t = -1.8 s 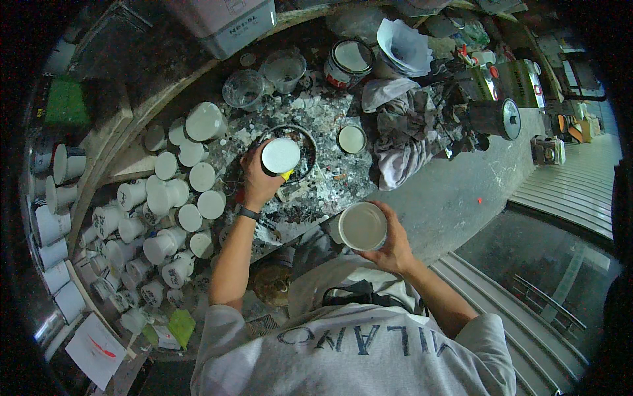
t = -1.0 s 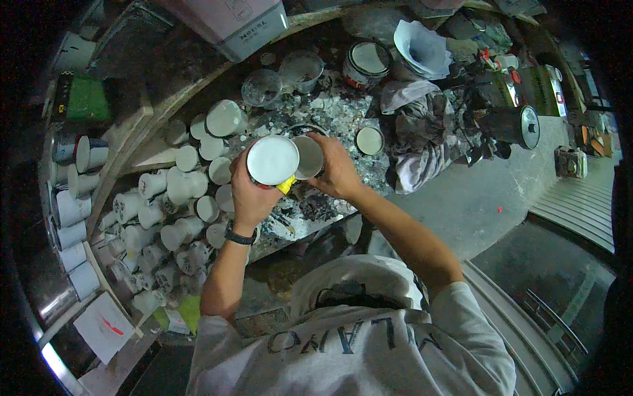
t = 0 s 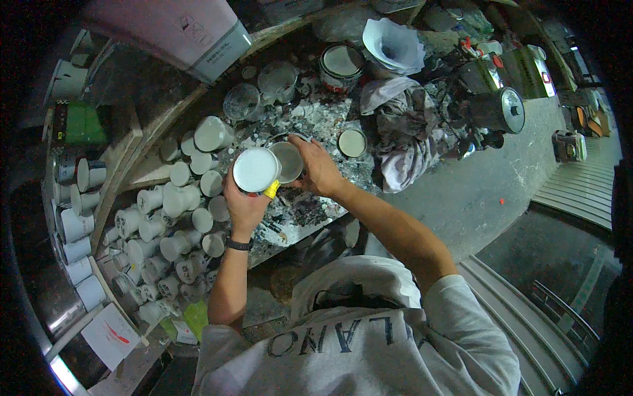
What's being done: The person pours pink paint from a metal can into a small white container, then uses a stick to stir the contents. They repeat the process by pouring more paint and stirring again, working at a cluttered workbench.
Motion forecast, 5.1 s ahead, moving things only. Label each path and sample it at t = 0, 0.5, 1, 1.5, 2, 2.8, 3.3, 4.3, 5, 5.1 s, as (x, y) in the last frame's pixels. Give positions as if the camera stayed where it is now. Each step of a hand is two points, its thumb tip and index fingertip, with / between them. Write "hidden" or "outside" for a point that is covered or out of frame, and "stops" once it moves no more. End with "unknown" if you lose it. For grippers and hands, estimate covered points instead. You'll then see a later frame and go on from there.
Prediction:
white plastic cup of paint: (255, 171) (253, 174) (264, 179) (268, 189) (270, 182) (275, 170) (273, 163) (294, 156) stops
flat metal paint stirring spatula: hidden hidden hidden hidden (499, 112) (420, 153) (452, 176) (425, 161) (467, 173) (476, 163)
left hand: (273, 183)/(248, 157) (272, 185)/(247, 163) (283, 190)/(254, 171) (290, 197)/(260, 176) (291, 194)/(260, 173) (295, 179)/(265, 157) (293, 174)/(262, 152) (314, 167)/(282, 143) (314, 170)/(289, 145) (314, 170)/(288, 145)
right hand: (293, 184)/(291, 138) (397, 181)/(399, 155) (465, 55)/(470, 57) (487, 61)/(487, 59) (498, 116)/(496, 121) (423, 161)/(424, 176) (462, 199)/(454, 208) (427, 186)/(426, 164) (500, 187)/(488, 182) (513, 179)/(500, 173)

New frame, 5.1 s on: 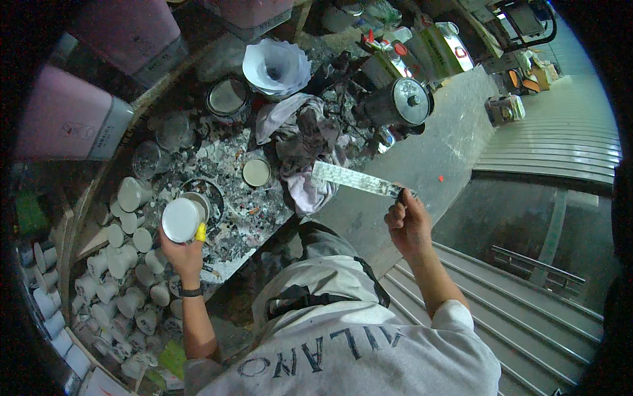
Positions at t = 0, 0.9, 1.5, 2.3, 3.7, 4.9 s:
white plastic cup of paint: (181, 220) (164, 236) (163, 244) (172, 242) (173, 247) (183, 235)
flat metal paint stirring spatula: (360, 182) (350, 86) (341, 39) (307, 162) (341, 200) (338, 204)
left hand: (199, 229)/(171, 212) (180, 245)/(152, 231) (180, 248)/(153, 236) (190, 251)/(161, 233) (191, 254)/(163, 239) (202, 240)/(172, 223)
right hand: (410, 189)/(393, 185) (350, 59)/(339, 54) (343, 39)/(348, 37) (325, 171)/(324, 175) (356, 218)/(351, 226) (357, 218)/(351, 217)

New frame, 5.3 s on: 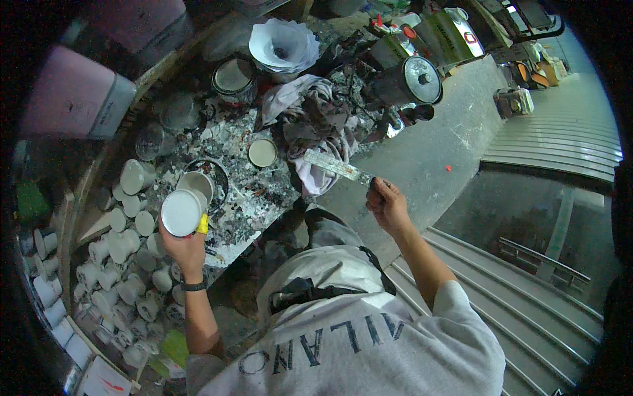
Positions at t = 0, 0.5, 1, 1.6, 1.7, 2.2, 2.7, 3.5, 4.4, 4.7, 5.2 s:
white plastic cup of paint: (182, 213) (179, 217) (175, 226) (172, 231) (169, 234) (163, 236) (164, 224) (167, 217) (164, 221) stops
flat metal paint stirring spatula: (341, 169) (332, 161) (309, 165) (300, 179) (303, 176) (306, 178) (313, 174) (315, 171) (309, 180) stops
left hand: (202, 218)/(169, 202) (199, 223)/(167, 207) (193, 229)/(163, 217) (193, 234)/(163, 222) (188, 236)/(156, 225) (181, 246)/(153, 231) (181, 236)/(156, 220) (183, 227)/(156, 214) (181, 235)/(153, 218) (179, 234)/(151, 218) (176, 237)/(148, 220)
right hand: (378, 178)/(376, 189) (343, 166)/(349, 165) (312, 167)/(313, 165) (300, 182)/(301, 179) (300, 182)/(300, 176) (304, 183)/(305, 176) (310, 177)/(310, 171) (315, 173)/(312, 166) (309, 184)/(306, 177) stops

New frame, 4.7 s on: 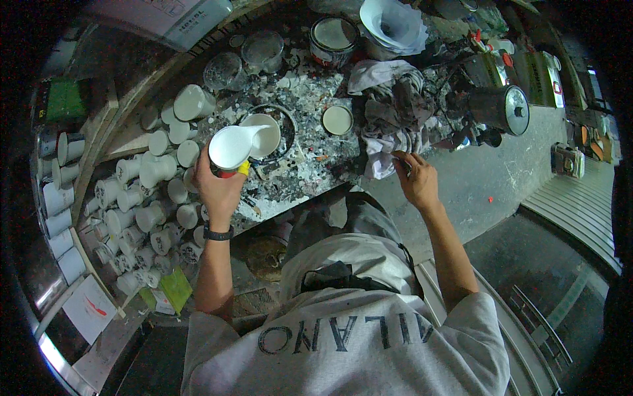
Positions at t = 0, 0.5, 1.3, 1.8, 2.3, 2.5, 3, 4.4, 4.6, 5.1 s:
white plastic cup of paint: (228, 148) (227, 151) (225, 153) (225, 150) (232, 143) (236, 140) (244, 143) (257, 140) stops
flat metal paint stirring spatula: (399, 159) (400, 160) (383, 157) (372, 156) (311, 149) (281, 139) (277, 121) (285, 119) (283, 134) (283, 144)
left hand: (243, 167)/(216, 141) (236, 170)/(211, 142) (230, 169)/(211, 139) (227, 168)/(215, 134) (228, 164)/(229, 124) (233, 163)/(237, 122) (236, 162)/(242, 124) (243, 159)/(257, 119) (241, 154)/(253, 121) (239, 154)/(255, 119)
right hand: (396, 163)/(395, 154) (396, 162)/(395, 155) (394, 166)/(392, 154) (388, 167)/(390, 155) (355, 164)/(340, 146) (330, 148)/(306, 134) (303, 124)/(299, 115) (315, 120)/(304, 111) (314, 138)/(303, 129) (317, 155)/(309, 144)

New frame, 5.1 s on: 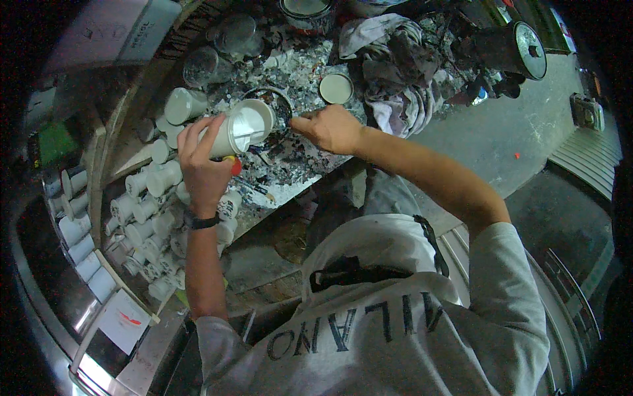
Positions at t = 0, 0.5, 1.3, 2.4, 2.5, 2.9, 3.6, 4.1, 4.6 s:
flat metal paint stirring spatula: (268, 131) (284, 119) (233, 104) (267, 134) (265, 139) (274, 115) (282, 119) (303, 110) (301, 114)
right hand: (309, 134)/(298, 125) (310, 121)/(316, 121) (274, 100)/(256, 94) (279, 134)/(282, 138) (277, 143)/(286, 155) (302, 120)/(306, 125) (322, 132)/(308, 109) (344, 126)/(334, 103) (341, 123)/(339, 122)

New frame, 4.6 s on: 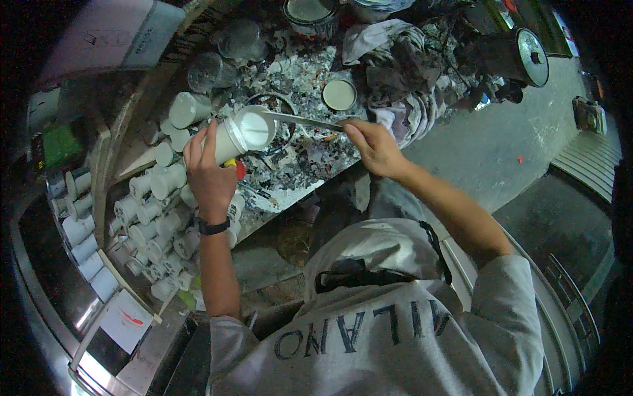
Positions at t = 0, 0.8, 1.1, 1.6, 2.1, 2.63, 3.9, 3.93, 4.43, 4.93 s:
white plastic cup of paint: (228, 141) (222, 144) (225, 156) (223, 172) (232, 195) (217, 202) (220, 158) (220, 157) (216, 168) (221, 210)
flat metal paint stirring spatula: (305, 122) (256, 135) (241, 181) (231, 184) (220, 191) (249, 215) (280, 134) (283, 134) (295, 144) (185, 226)
left hand: (222, 162)/(216, 120) (234, 164)/(210, 126) (240, 170)/(210, 132) (241, 200)/(210, 150) (244, 219)/(221, 169) (220, 200)/(194, 184) (225, 168)/(204, 145) (226, 169)/(204, 145) (236, 178)/(203, 154) (241, 212)/(196, 182)
right hand: (344, 131)/(342, 129) (304, 134)/(300, 122) (270, 183)/(271, 170) (270, 186)/(265, 167) (252, 170)/(247, 154) (271, 219)/(290, 221) (314, 147)/(306, 124) (319, 148)/(311, 125) (352, 161)/(342, 138) (240, 257)/(227, 237)

